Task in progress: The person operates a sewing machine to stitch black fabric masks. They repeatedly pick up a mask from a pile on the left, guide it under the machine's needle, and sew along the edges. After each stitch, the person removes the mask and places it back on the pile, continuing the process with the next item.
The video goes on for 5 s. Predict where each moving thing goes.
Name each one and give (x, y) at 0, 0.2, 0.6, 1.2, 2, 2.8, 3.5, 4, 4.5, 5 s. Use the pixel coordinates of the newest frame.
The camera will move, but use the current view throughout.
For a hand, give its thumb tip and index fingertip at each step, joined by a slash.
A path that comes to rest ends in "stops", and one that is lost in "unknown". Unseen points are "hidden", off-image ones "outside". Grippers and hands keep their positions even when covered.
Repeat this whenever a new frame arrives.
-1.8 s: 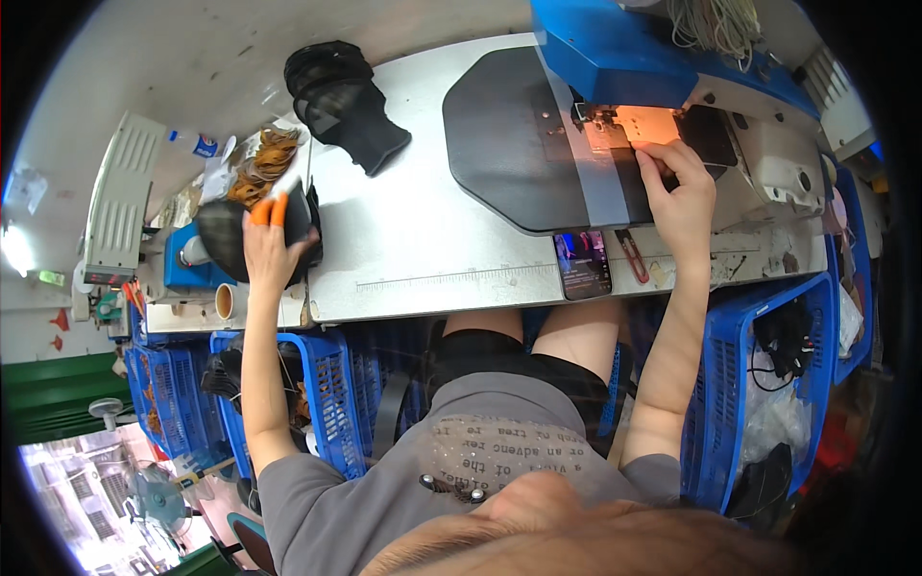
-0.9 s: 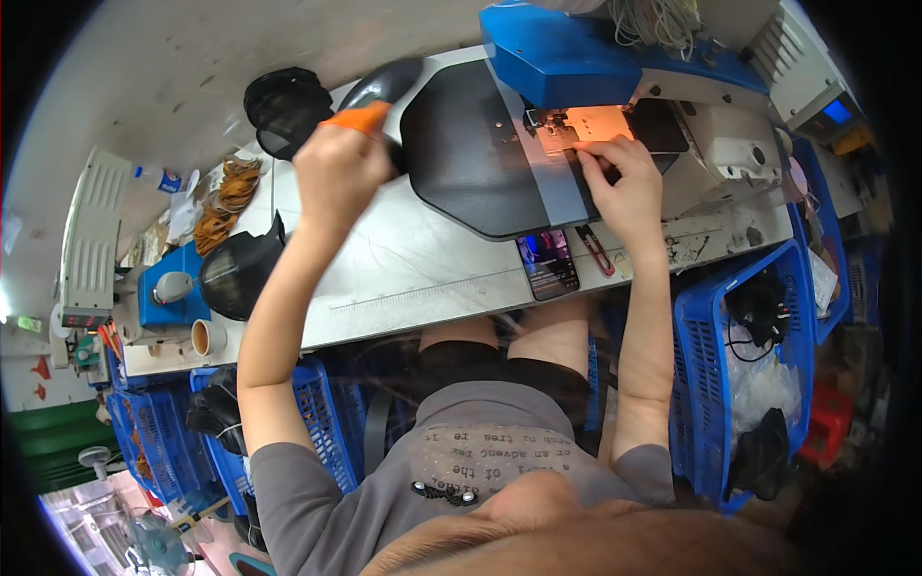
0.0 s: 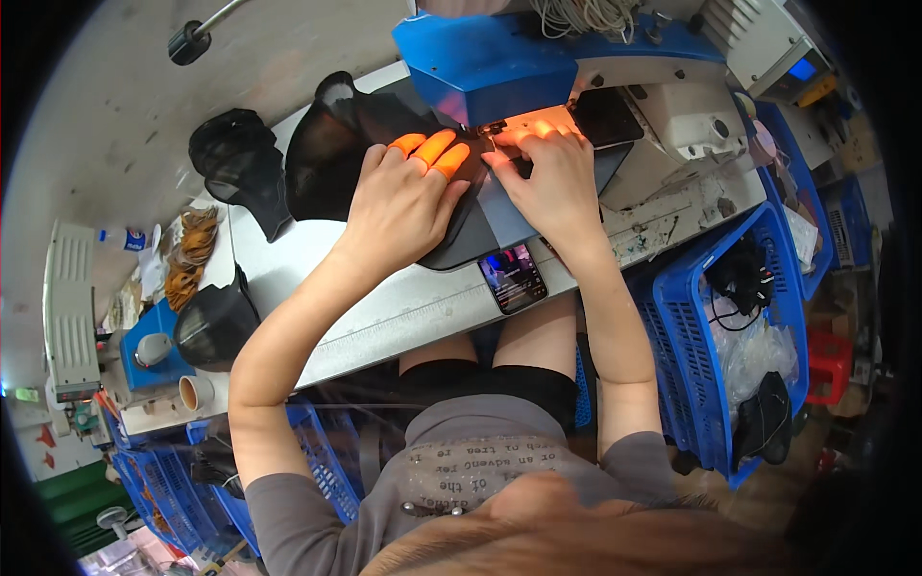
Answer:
black fabric mask piece: (350, 147) (345, 134) (349, 118) (347, 131) (362, 152) (387, 190) (353, 248) (247, 223) (187, 319) (205, 332)
left hand: (453, 188)/(450, 156) (450, 183)/(448, 152) (447, 176)/(449, 142) (449, 170)/(449, 134) (434, 172)/(441, 134) (456, 158)/(432, 129) (427, 273)/(425, 209) (265, 240)/(255, 223) (254, 325)/(217, 285) (281, 234)/(275, 187)
right hand: (491, 158)/(503, 144) (492, 159)/(499, 143) (525, 159)/(524, 150) (533, 162)/(533, 156) (530, 163)/(530, 157) (532, 160)/(533, 155) (536, 158)/(537, 153) (543, 156)/(543, 148) stops

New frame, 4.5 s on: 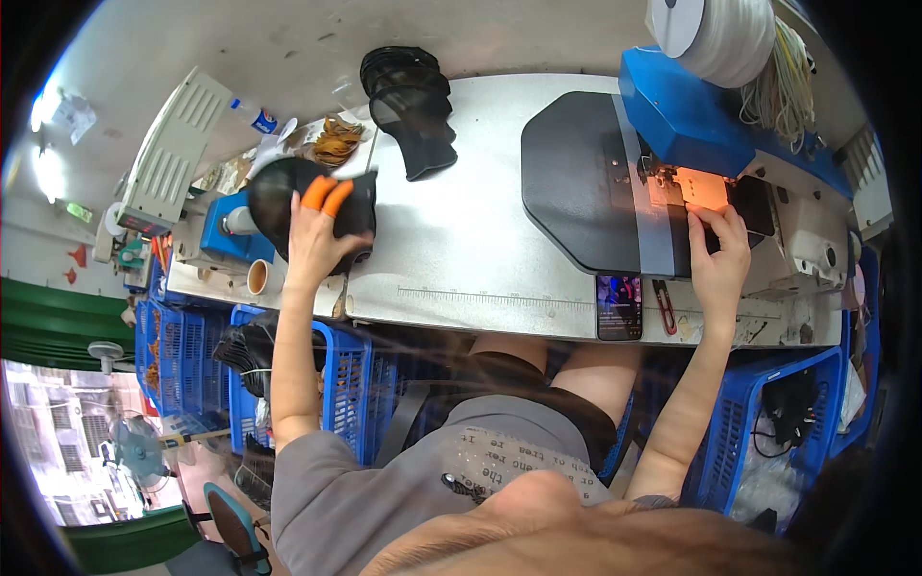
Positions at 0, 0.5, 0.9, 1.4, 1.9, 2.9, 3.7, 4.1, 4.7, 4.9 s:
black fabric mask piece: (305, 204) (320, 220) stops
stack of black fabric mask pieces: (403, 84) (403, 84) (400, 80) (411, 93) (451, 129) (473, 135) stops
black fabric mask piece: (416, 128) (417, 116) (411, 101) (415, 102) (457, 140) (467, 171) (506, 154) (539, 149) (550, 115) (550, 107)
left hand: (363, 243)/(346, 191) (419, 176)/(432, 133) (445, 115)/(418, 84) (404, 80)/(376, 52) (450, 99)/(424, 75) (497, 244)/(503, 220) (598, 210)/(594, 181) (611, 231)/(626, 196) (614, 204)/(625, 173) (614, 201)/(626, 171)
right hand: (692, 216)/(693, 209) (691, 217)/(693, 210) (692, 223)/(693, 215) (697, 235)/(697, 226) (701, 228)/(702, 223) (691, 214)/(691, 208) (675, 219)/(678, 215) (644, 216)/(659, 204) (650, 199)/(663, 186) (652, 199)/(662, 185)

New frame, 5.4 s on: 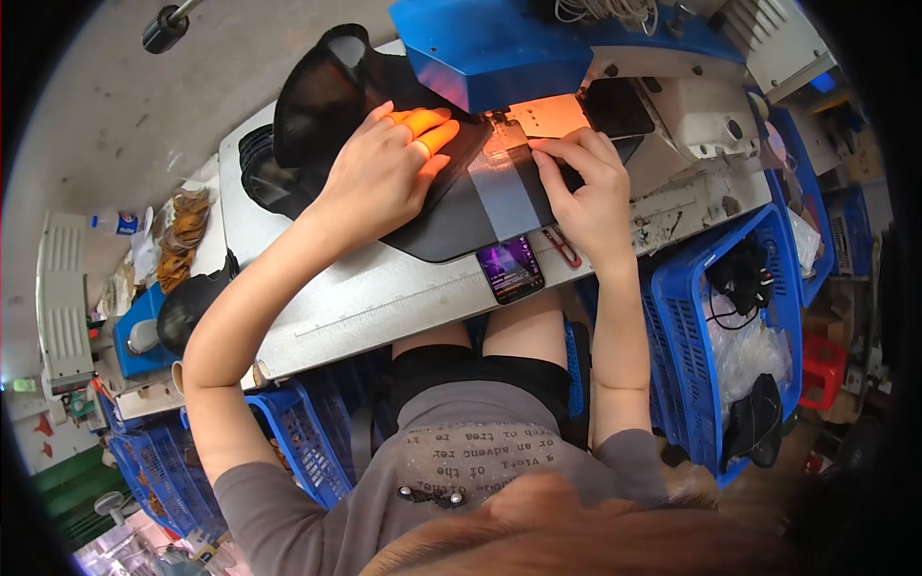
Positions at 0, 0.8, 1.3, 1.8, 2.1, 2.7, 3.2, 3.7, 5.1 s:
black fabric mask piece: (343, 112) (359, 164) (343, 132) (367, 171) (378, 190) (367, 230) (274, 228) (231, 240) (201, 315)
black fabric mask piece: hidden hidden hidden hidden hidden (311, 205) (311, 205) (311, 205) (249, 197)
left hand: (436, 162)/(446, 129) (444, 177)/(451, 143) (422, 153)/(436, 121) (440, 152)/(431, 118) (456, 150)/(433, 141) (460, 252)/(441, 196) (284, 247)/(274, 221) (239, 267)/(233, 248) (334, 181)/(331, 163)

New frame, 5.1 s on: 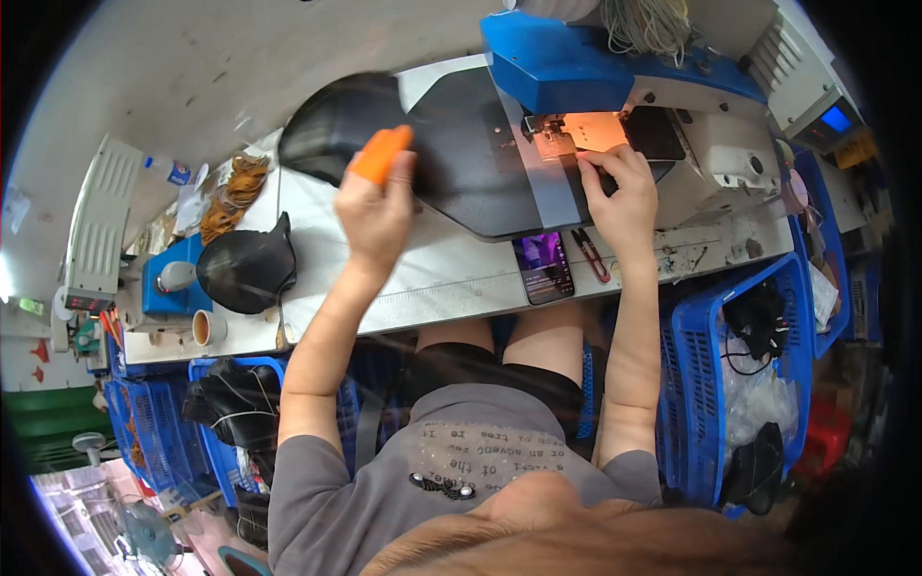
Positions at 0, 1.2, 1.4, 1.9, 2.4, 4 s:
black fabric mask piece: (353, 132) (430, 101) (431, 99) (431, 99) (424, 133) (454, 166)
left hand: (407, 156)/(407, 142) (500, 164)/(519, 138) (500, 163)/(519, 138) (500, 158)/(514, 129) (513, 164)/(513, 132) (513, 152)/(494, 125)
right hand: (581, 165)/(582, 161) (542, 154)/(555, 141) (544, 156)/(554, 139) (591, 167)/(592, 160) stops

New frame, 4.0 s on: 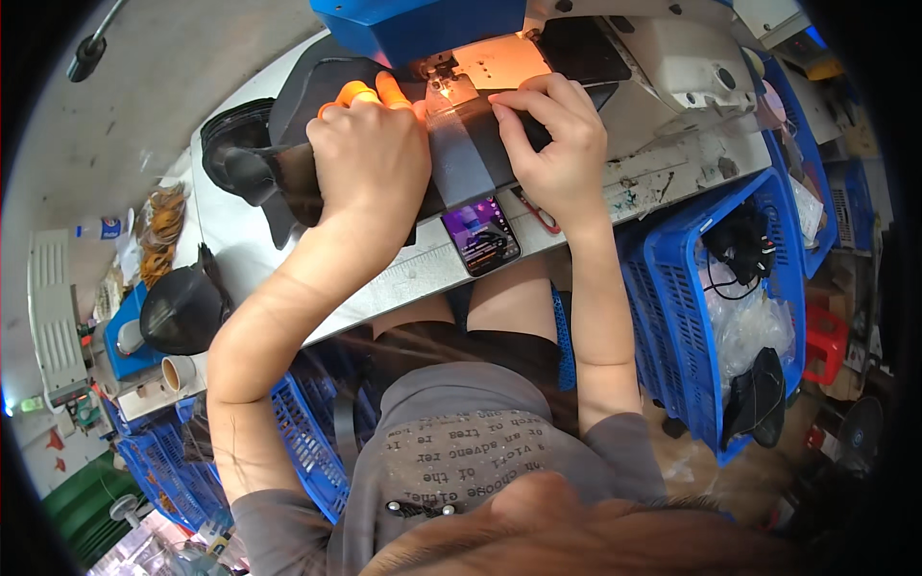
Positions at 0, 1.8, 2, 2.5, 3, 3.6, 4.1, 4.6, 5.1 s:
black fabric mask piece: (329, 156) (175, 238) (137, 309) (177, 308) stops
black fabric mask piece: hidden (247, 192) (247, 192) (244, 174) (174, 203) (266, 138) (266, 96) (265, 85) (269, 118)
left hand: (409, 111)/(380, 85) (178, 249)/(166, 231) (182, 286)/(154, 273) (323, 217)/(310, 187) (232, 160)/(238, 144) (407, 165)/(418, 128) (402, 128)/(411, 96) (395, 125)/(400, 88) (400, 120)/(397, 88)
right hand: (503, 109)/(502, 102) (518, 103)/(516, 96) (519, 106)/(517, 99) (517, 104)/(516, 97) (510, 106)/(510, 99) (449, 125)/(465, 103) (448, 98)/(465, 87) (482, 113)/(487, 106) (484, 113)/(487, 107)

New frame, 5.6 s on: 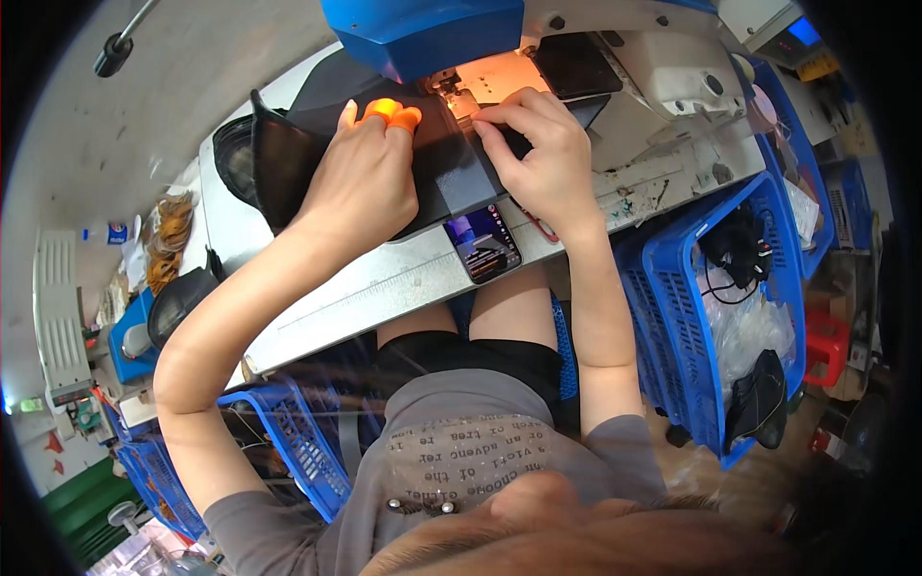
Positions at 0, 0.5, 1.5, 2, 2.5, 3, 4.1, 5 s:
black fabric mask piece: (310, 151) (303, 123) (315, 170) (294, 233) (181, 322) stops
black fabric mask piece: hidden hidden (248, 159) (248, 159) (248, 159) (250, 185) (284, 97) (288, 72)
left hand: (402, 154)/(405, 120) (391, 129)/(391, 96) (398, 167)/(369, 131) (391, 244)/(381, 184) (223, 312)/(200, 283) (308, 215)/(304, 197) (401, 146)/(404, 115) (394, 132)/(410, 104)
right hand: (480, 127)/(483, 122) (481, 127)/(485, 124) (483, 125)/(485, 120) (486, 123)/(487, 117) (489, 124)/(491, 118) (486, 121)/(487, 116) (447, 121)/(462, 104) (451, 123)/(450, 107)

